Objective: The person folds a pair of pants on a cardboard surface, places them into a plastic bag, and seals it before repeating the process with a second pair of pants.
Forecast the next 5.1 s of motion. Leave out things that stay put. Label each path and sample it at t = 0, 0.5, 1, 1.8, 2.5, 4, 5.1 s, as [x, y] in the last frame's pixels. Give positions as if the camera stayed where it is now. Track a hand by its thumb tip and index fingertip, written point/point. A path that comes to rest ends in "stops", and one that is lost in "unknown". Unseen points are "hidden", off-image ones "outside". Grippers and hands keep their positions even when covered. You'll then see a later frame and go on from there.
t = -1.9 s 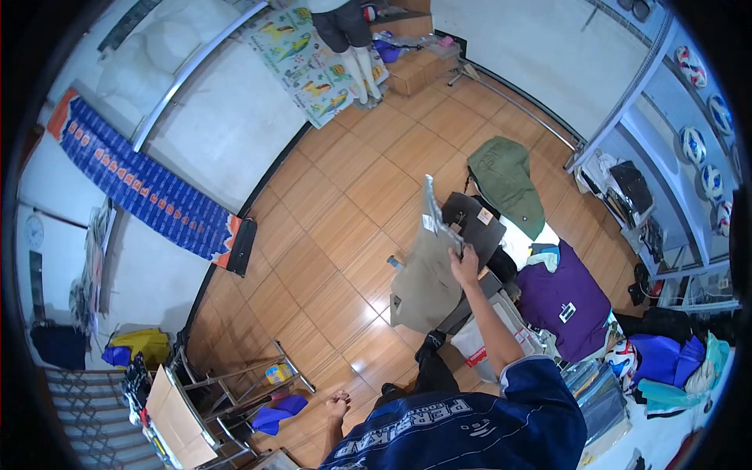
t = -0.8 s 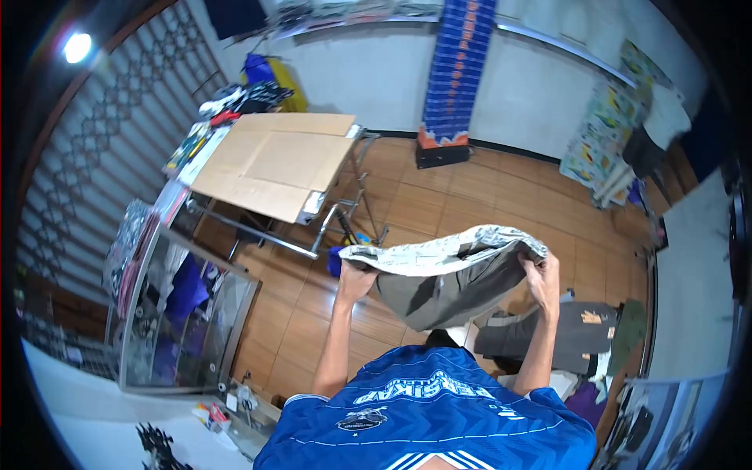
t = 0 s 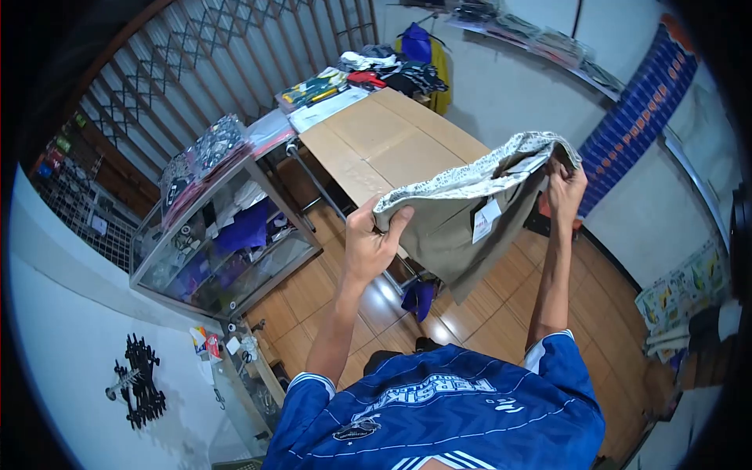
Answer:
khaki pants: [468, 221] [395, 195] [397, 193] [409, 182] [386, 150] [378, 134] [386, 145]
cardboard folding board flap: [423, 162] [423, 162] [423, 162] [423, 162] [423, 162] [423, 162] [439, 230]
left hand: [411, 209]/[406, 201] [341, 176]/[341, 175] [340, 189]/[338, 181] [398, 153]/[397, 142] [360, 108]/[361, 101] [336, 99]/[335, 91] [339, 107]/[339, 103]
right hand: [551, 154]/[556, 148] [445, 138]/[452, 134] [422, 165]/[428, 158] [426, 160]/[432, 157] [421, 181]/[447, 186] [388, 144]/[407, 143] [433, 201]/[446, 209]

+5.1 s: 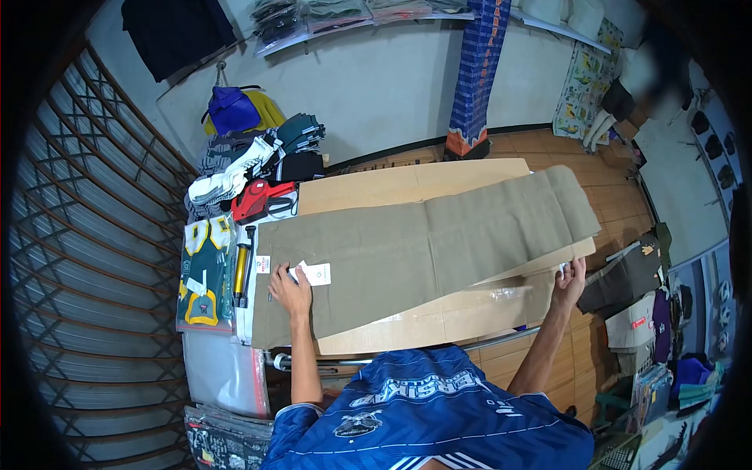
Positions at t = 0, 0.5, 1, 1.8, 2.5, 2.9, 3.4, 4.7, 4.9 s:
khaki pants: [417, 253] [415, 248] [324, 316] [340, 268] [342, 267] [380, 265] [419, 263] [431, 263] [430, 263]
cardboard folding board flap: [523, 263] [520, 228] [337, 247] [509, 225] [505, 232] [505, 232] [505, 232] [505, 232] [519, 228]
left hand: [298, 269]/[286, 264] [271, 273]/[264, 273] [239, 288]/[257, 278] [263, 281]/[252, 277] [259, 281]/[251, 279] [290, 272]/[276, 267] [337, 268]/[319, 262] [348, 272]/[331, 268] [348, 273]/[331, 268]
right hand: [577, 259]/[576, 252] [454, 281]/[462, 269] [410, 302]/[411, 279] [449, 278]/[443, 288] [420, 244]/[428, 248] [458, 242]/[464, 246] [498, 242]/[505, 241] [534, 248]/[547, 242] [552, 262]/[570, 255]

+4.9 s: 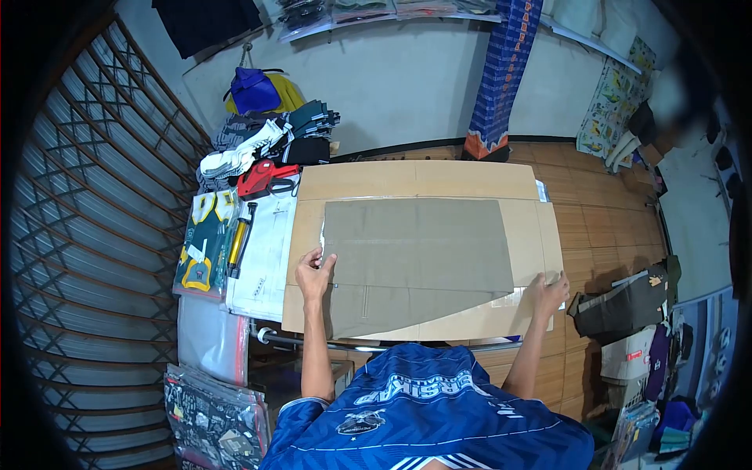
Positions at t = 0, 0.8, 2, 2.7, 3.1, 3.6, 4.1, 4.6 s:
khaki pants: [416, 258] [416, 255] [368, 263] [368, 259] [359, 263] [347, 246] [348, 246] [351, 241]
cardboard folding board flap: [517, 237] [523, 223] [511, 211] [484, 237] stops
left hand: [333, 257]/[319, 251] [325, 257]/[319, 251] [321, 256]/[314, 263] [353, 273]/[333, 254] [365, 252]/[329, 240] [399, 228]/[368, 199] [403, 230]/[373, 199] [395, 229]/[370, 204]
right hand: [544, 276]/[565, 272] [578, 281]/[554, 260] [451, 285]/[449, 299] [378, 227]/[372, 215] [379, 229]/[379, 214] [437, 267]/[438, 257] [480, 263]/[484, 251] [476, 261]/[482, 249]

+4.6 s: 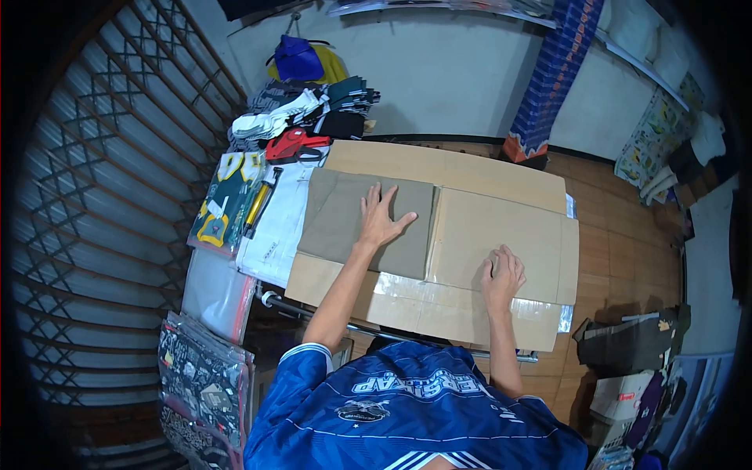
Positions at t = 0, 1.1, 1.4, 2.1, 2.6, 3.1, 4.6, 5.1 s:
clear plastic bag: hidden [208, 293] [206, 290] [212, 291] [316, 271] [484, 247] [585, 260] [591, 259]
left hand: [414, 216]/[394, 187] [245, 302]/[239, 300] [238, 301]/[237, 301] [208, 279]/[205, 277] [329, 247]/[324, 239] [516, 300]/[530, 286] [585, 213]/[582, 210] [591, 210]/[589, 206]
right hand: [490, 264]/[498, 253] [477, 239]/[491, 232] [476, 239]/[490, 232] [475, 240]/[488, 232] [474, 254]/[492, 236] [541, 272]/[545, 256] [586, 299]/[592, 297] [581, 307]/[589, 303]

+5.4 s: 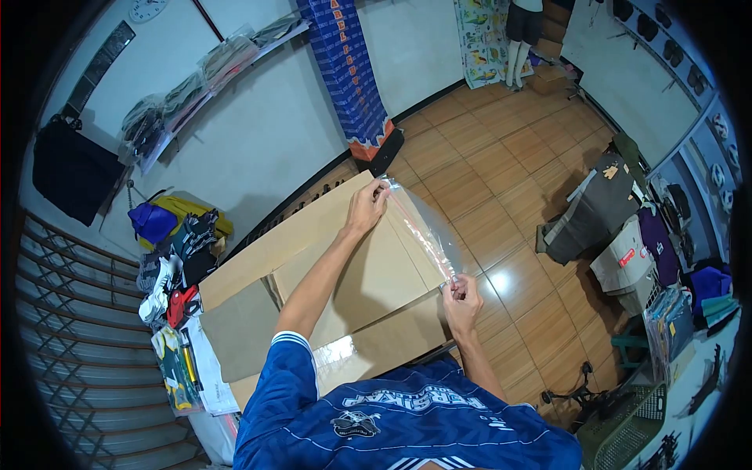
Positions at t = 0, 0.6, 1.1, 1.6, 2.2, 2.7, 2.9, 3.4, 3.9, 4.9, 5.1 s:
khaki pants: [240, 329] [240, 329] [240, 329] [247, 332] [258, 325] [277, 311] [279, 309] [272, 309] [277, 308] [302, 302] [313, 296]
clear plastic bag: [423, 233] [402, 248] [369, 273] [358, 280] [350, 280] [346, 284] [346, 286] [350, 286] [350, 282] [345, 285] [343, 284]
left hand: [387, 193]/[387, 190] [329, 238]/[329, 235] [293, 260]/[295, 256] [261, 298]/[256, 282] [270, 309]/[263, 289] [300, 290]/[293, 268] [300, 289]/[293, 268] [299, 352]/[288, 317] [310, 343]/[291, 311] [285, 339]/[264, 319] [298, 335]/[275, 315]
right hand: [449, 284]/[457, 277] [381, 324]/[388, 322] [337, 346]/[345, 346] [330, 336]/[333, 324] [312, 296]/[319, 295] [309, 303]/[312, 299] [313, 315]/[313, 309] [327, 343]/[329, 339] [323, 339]/[326, 336] stops

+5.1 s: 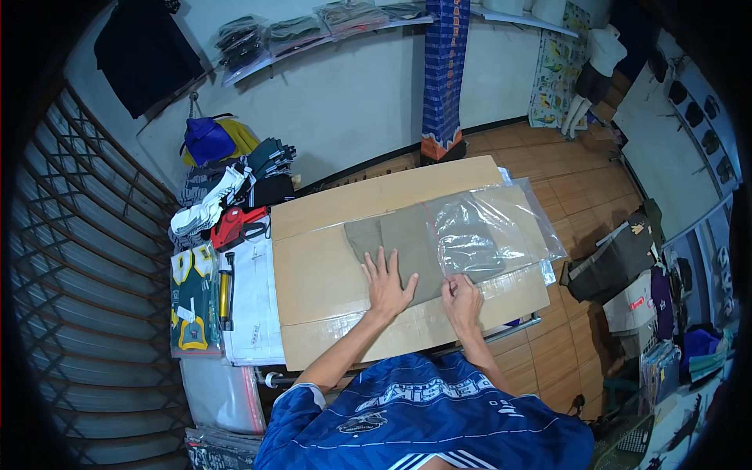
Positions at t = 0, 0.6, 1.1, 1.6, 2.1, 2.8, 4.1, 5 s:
khaki pants: [423, 247] [448, 244] [496, 233] [501, 230] [498, 234] [533, 218] [491, 236] [488, 246]
clear plastic bag: [493, 230] [495, 235] [500, 232] [505, 228] [495, 233] [528, 220] [490, 243] [492, 251]
left hand: [415, 277]/[393, 251] [406, 302]/[390, 255] [461, 284]/[447, 239] [466, 279]/[453, 241] [448, 265]/[439, 251] [449, 259]/[441, 250] [455, 301]/[442, 299] [459, 304]/[447, 302]
right hand: [447, 282]/[450, 280] [468, 288]/[471, 289] [505, 277]/[506, 279] [558, 249]/[563, 247] [537, 217]/[535, 220] [569, 204]/[567, 200] [500, 193]/[496, 180] [498, 329]/[496, 326]

